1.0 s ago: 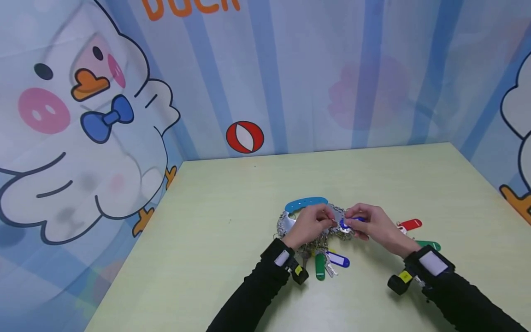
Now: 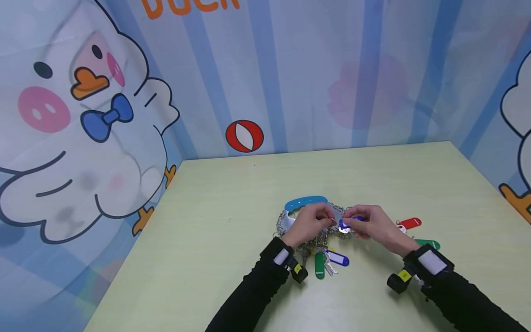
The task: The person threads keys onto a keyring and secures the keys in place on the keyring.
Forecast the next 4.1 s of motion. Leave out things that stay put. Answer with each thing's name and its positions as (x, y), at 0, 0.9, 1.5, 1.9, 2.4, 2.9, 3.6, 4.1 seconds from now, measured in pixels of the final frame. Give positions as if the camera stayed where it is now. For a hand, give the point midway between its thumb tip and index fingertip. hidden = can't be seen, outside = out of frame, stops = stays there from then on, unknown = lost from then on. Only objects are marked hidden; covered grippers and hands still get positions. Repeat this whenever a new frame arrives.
key with blue tag: (349, 222) (349, 224) (346, 246) (337, 265) stops
key with red tag: (409, 223) (409, 223) (409, 223) (409, 223) hidden hidden (373, 208) (369, 219)
left hand: (327, 216) (327, 216) (332, 229) (328, 239) (334, 230) (337, 233) (339, 234) (339, 239)
right hand: (336, 216) (336, 216) (333, 237) (349, 224) (384, 216) (373, 216) (360, 197) (354, 201)

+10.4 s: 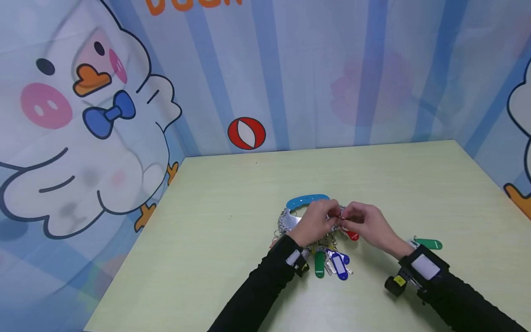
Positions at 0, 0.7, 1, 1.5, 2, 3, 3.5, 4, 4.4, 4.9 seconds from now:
key with red tag: (353, 235) (353, 235) (353, 235) (353, 235) (353, 235) (354, 235) (354, 236) (351, 225) (356, 221) (356, 225)
right hand: (335, 217) (335, 217) (334, 217) (334, 216) (335, 217) (335, 218) (333, 222) (336, 220) (344, 211) (346, 209)

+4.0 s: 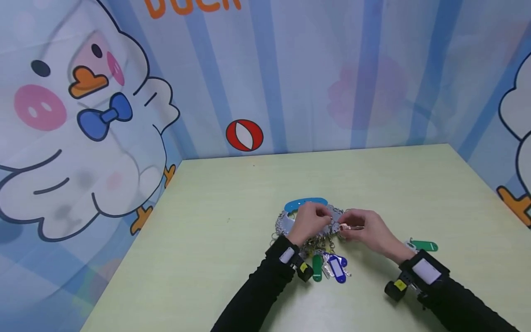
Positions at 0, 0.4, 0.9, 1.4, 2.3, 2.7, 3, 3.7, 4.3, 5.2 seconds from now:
key with red tag: (348, 228) (353, 225) (354, 228) (354, 227) (354, 227) (354, 227) (354, 227) (354, 228) (352, 236) (347, 263)
left hand: (326, 214) (329, 215) (329, 216) (329, 216) (329, 217) (329, 217) (329, 217) (331, 219) (329, 225) (331, 240)
right hand: (334, 223) (341, 214) (343, 212) (343, 211) (344, 211) (344, 211) (344, 211) (343, 213) (338, 221) (355, 229)

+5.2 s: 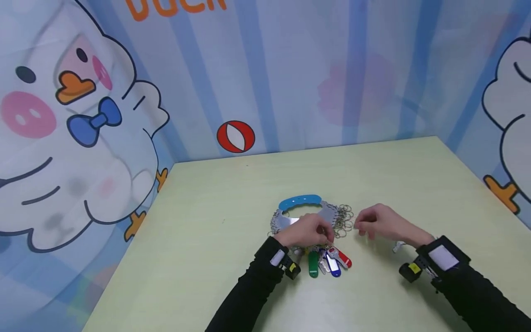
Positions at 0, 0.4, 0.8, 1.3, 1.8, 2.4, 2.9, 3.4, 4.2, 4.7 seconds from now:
key with green tag: (401, 243) (401, 243) (406, 232) (382, 207) (374, 207) (365, 227) (355, 231) (349, 235) (348, 235) (345, 235)
left hand: (324, 235) (332, 228) (334, 230) (334, 230) (334, 232) (334, 222) (333, 219) (333, 216) stops
right hand: (347, 223) (386, 225) (379, 223) (362, 194) (353, 194) (338, 218) (336, 221) (334, 221) stops

